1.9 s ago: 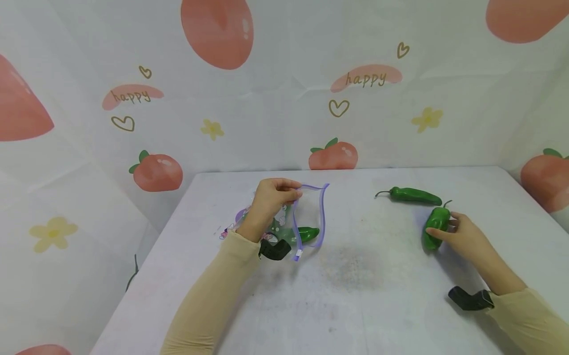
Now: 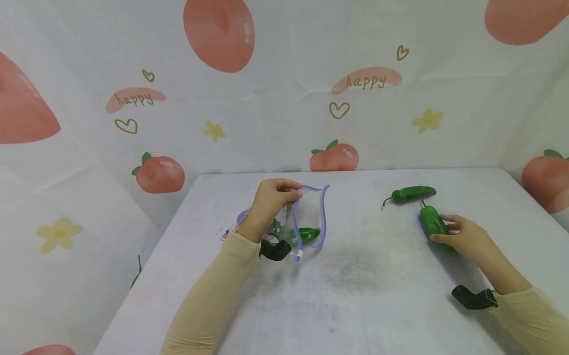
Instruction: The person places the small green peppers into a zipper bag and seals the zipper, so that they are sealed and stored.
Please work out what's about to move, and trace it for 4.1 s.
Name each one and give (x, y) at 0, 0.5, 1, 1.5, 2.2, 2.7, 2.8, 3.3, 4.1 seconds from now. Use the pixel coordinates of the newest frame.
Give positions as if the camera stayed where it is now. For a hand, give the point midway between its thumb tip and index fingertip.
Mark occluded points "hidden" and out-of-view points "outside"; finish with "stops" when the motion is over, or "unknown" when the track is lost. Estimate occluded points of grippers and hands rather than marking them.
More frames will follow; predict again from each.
green pepper: (436, 228) (433, 229) (433, 229) (431, 228) (424, 226) (418, 226) (416, 226) (405, 226) (384, 233)
right hand: (439, 229) (440, 231) (439, 230) (436, 228) (427, 225) (420, 225) (418, 225) (406, 225) (383, 232)

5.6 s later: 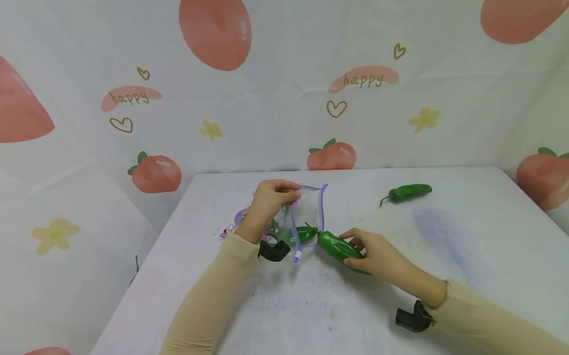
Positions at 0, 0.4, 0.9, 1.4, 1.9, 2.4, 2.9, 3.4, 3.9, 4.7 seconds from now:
green pepper: (341, 251) (337, 251) (333, 246) (330, 243) (329, 242) (326, 241) (320, 240) (314, 239) (310, 239) (305, 238)
right hand: (341, 252) (337, 253) (334, 248) (335, 248) (335, 247) (331, 244) (329, 244) (328, 242) (324, 242) (321, 240)

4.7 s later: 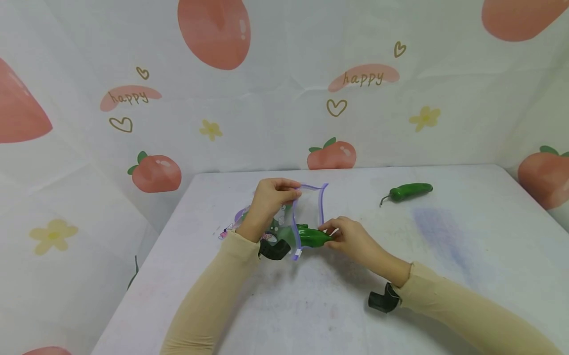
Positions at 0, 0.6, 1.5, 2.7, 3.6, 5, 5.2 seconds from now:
right hand: (321, 239) (320, 239) (312, 239) (310, 243) (312, 239) (351, 195) (360, 189)

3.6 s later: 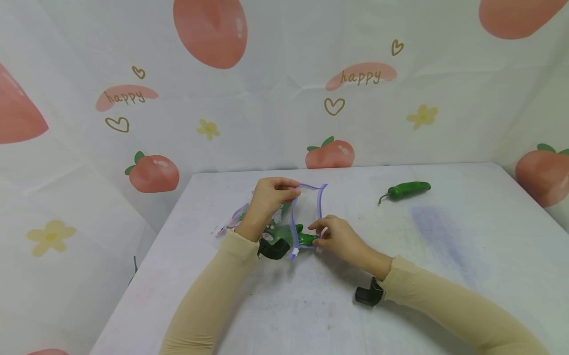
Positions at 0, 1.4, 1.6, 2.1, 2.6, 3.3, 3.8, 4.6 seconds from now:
right hand: (310, 238) (349, 194) (358, 188) (375, 183) (383, 184) (392, 186) (398, 188) (404, 186)

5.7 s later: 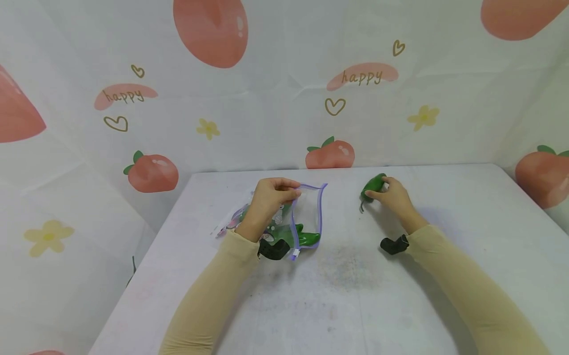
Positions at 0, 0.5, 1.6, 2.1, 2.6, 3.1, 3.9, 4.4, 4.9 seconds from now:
green pepper: (373, 187) (364, 189) (360, 188) (360, 188) (359, 189) (360, 189) (368, 182) (366, 175) (364, 172)
right hand: (376, 184) (366, 187) (360, 189) (360, 190) (361, 191) (366, 191) (375, 184) (375, 179) (375, 177)

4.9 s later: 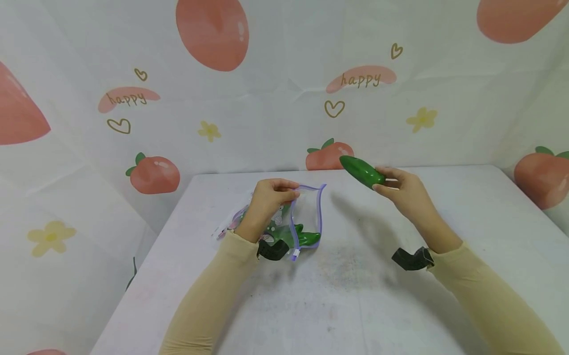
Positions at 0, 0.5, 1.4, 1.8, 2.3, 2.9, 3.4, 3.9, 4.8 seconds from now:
green pepper: (363, 173) (359, 179) (348, 200) (342, 220) (339, 236) (337, 247) (336, 247) (334, 246) (329, 242)
right hand: (374, 177) (372, 186) (363, 208) (357, 226) (352, 241) (351, 252) (350, 252) (346, 252) (340, 245)

